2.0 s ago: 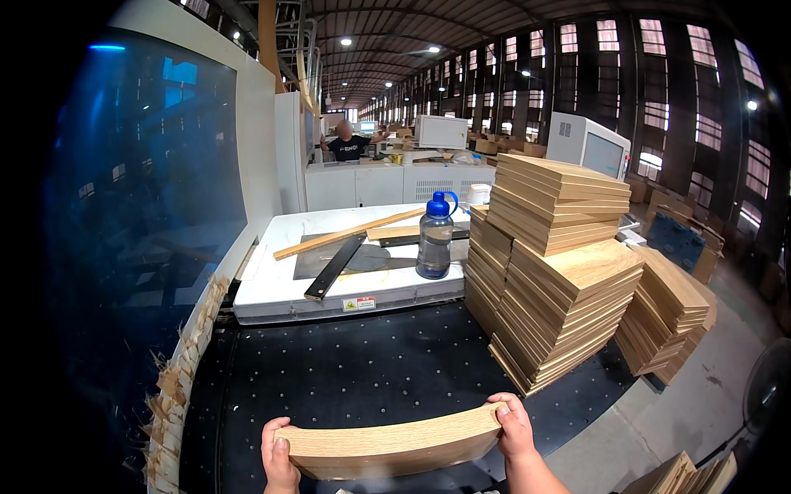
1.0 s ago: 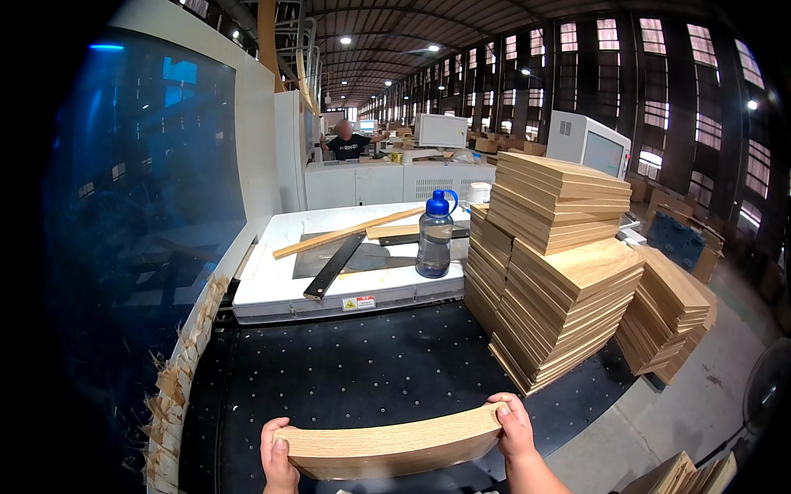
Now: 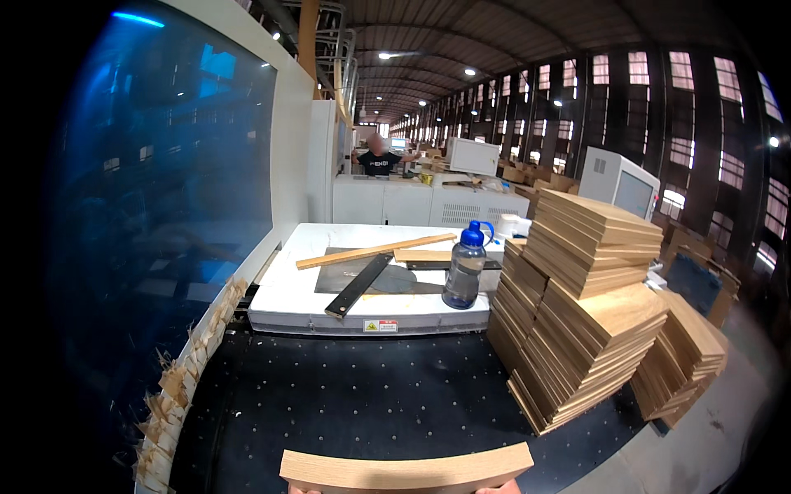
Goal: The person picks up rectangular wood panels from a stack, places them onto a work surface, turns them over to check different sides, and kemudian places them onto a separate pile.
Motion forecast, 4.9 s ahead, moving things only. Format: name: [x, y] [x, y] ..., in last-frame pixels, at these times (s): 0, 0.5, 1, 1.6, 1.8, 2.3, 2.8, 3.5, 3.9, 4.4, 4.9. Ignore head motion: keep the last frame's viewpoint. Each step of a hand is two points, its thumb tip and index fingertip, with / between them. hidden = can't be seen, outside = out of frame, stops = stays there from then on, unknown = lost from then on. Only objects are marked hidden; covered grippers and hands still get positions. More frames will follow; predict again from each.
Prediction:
left hand: [324, 485]/[314, 457] [330, 487]/[317, 462] [322, 491]/[310, 467] [316, 489]/[308, 466] [325, 490]/[315, 464] outside/[324, 477] [328, 492]/[323, 466] outside/[322, 465] outside/[320, 466] outside/[323, 467] [325, 493]/[318, 463]

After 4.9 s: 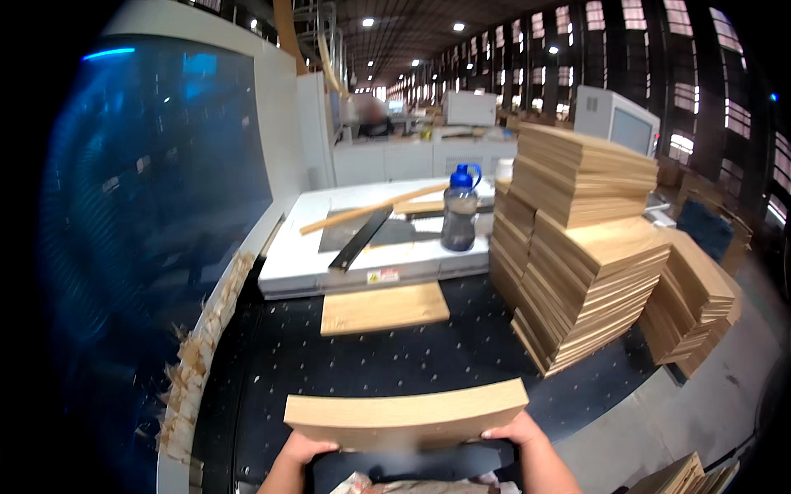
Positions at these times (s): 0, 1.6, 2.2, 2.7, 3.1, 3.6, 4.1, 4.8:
wood panel with drilled holes: [384, 308] [384, 308] [384, 308] [384, 308] [384, 308] [383, 311] [366, 350] [382, 440]
left hand: [337, 445]/[330, 415] [454, 468]/[450, 460] [449, 472]/[443, 463] [517, 487]/[518, 485] [391, 382]/[380, 361] [373, 349]/[357, 331] [376, 425]/[372, 406] [354, 428]/[338, 404]

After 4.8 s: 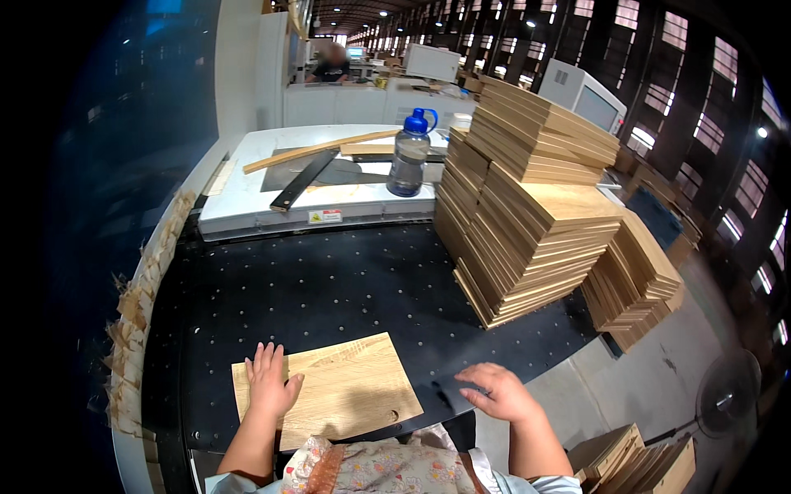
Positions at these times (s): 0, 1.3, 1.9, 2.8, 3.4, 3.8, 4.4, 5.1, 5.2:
wood panel with drilled holes: [329, 390] [342, 416] stops
plain wood panel: [551, 105] [561, 112] [454, 120] [301, 337] [304, 342] [310, 340] [320, 364] [340, 349] [342, 348]
left hand: [299, 379]/[281, 352] [341, 386]/[327, 358] [303, 272]/[329, 248] [215, 392]/[232, 360] [204, 374]/[219, 356] [197, 366]/[222, 352] [218, 361]/[230, 356] [235, 365]/[245, 360] [235, 366]/[245, 361]
right hand: [465, 394]/[460, 379] [546, 118]/[562, 115] [417, 169]/[412, 147] [425, 322]/[421, 313] [413, 335]/[399, 323] [415, 335]/[402, 324] [433, 353]/[420, 340] [482, 375]/[468, 357] [485, 376]/[472, 356]

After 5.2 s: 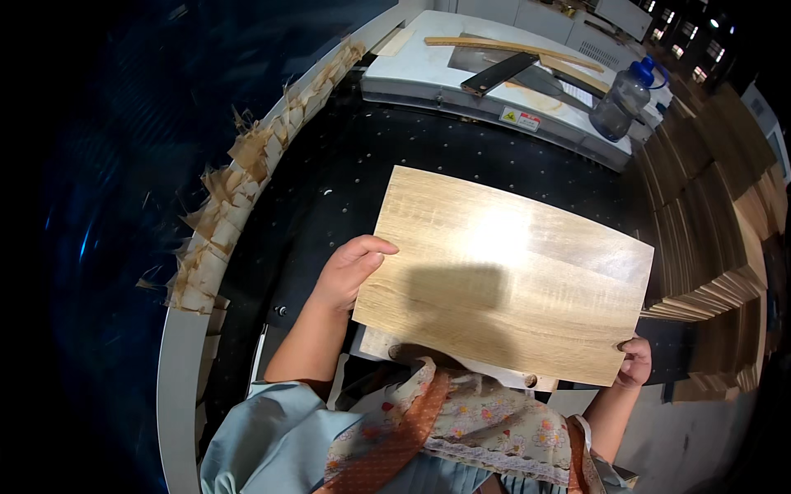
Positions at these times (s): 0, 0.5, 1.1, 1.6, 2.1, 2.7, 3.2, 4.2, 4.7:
plain wood panel: [503, 272] [512, 288] [508, 274] [511, 249] [503, 230] [456, 147] [417, 131] [400, 120] [409, 121]
left hand: [377, 255]/[393, 252] [341, 241]/[387, 237] [382, 262]/[382, 258] [369, 238]/[379, 235] [366, 214]/[377, 218] [420, 195]/[415, 172] [460, 181]/[460, 153] [460, 171]/[434, 143] [455, 172]/[435, 141]
right hand: [621, 369]/[626, 345] [620, 336]/[619, 319] [581, 320]/[583, 311] [577, 305]/[569, 305] [569, 284]/[558, 282] [516, 214]/[526, 192] [605, 355]/[614, 342] [597, 360]/[608, 347] [596, 358]/[606, 345]

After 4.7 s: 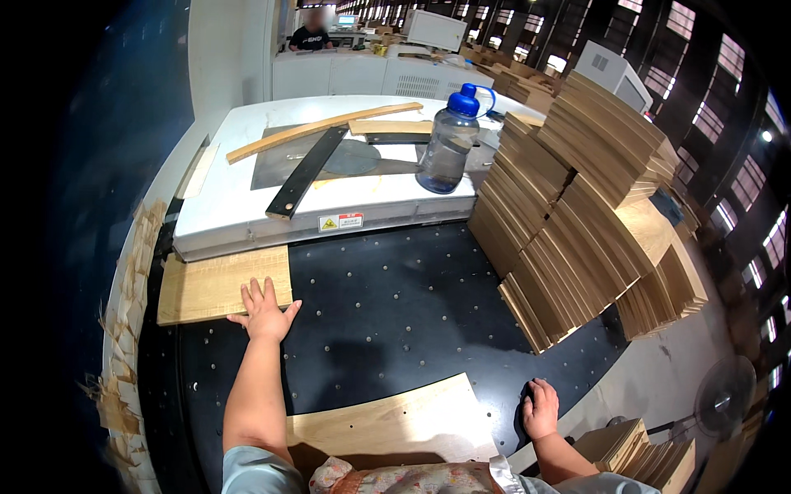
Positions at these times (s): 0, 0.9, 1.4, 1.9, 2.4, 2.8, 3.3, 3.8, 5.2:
wood panel with drilled holes: [389, 430] [389, 430] [389, 430] [385, 405] [359, 418] [326, 421] stops
left hand: [297, 308]/[265, 280] [297, 308]/[265, 281] [331, 344]/[320, 316] [390, 462]/[402, 433] [398, 470]/[403, 430] [384, 467]/[382, 422] [420, 405]/[416, 370] [418, 398]/[413, 370] [404, 385]/[401, 359]
right hand: [528, 400]/[531, 385] [524, 401]/[529, 385] [518, 398]/[525, 385] [506, 395]/[511, 383] [517, 399]/[518, 392] [523, 402]/[526, 394] [525, 401]/[530, 388] [519, 404]/[526, 390] [511, 404]/[517, 391]

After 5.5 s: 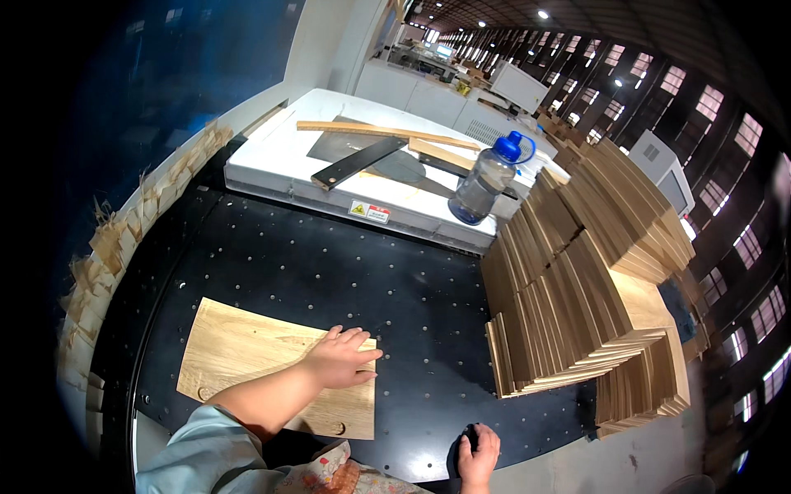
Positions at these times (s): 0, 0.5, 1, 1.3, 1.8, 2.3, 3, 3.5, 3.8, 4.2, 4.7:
left hand: [374, 376]/[379, 352] [374, 383]/[383, 357] [372, 378]/[379, 353] [361, 366]/[365, 349] [348, 365]/[354, 350] [351, 347]/[354, 335] [350, 343]/[352, 329] [344, 344]/[344, 332] [341, 347]/[350, 336] [357, 364]/[361, 349] [368, 371]/[374, 353]
right hand: [465, 439]/[475, 428] [467, 442]/[479, 425] [462, 441]/[467, 427] [455, 440]/[461, 428] [444, 447]/[448, 433] [428, 438]/[432, 429] [426, 430]/[429, 429] [438, 436]/[441, 430] [449, 442]/[454, 434] [442, 438]/[445, 431] [366, 447]/[386, 413]

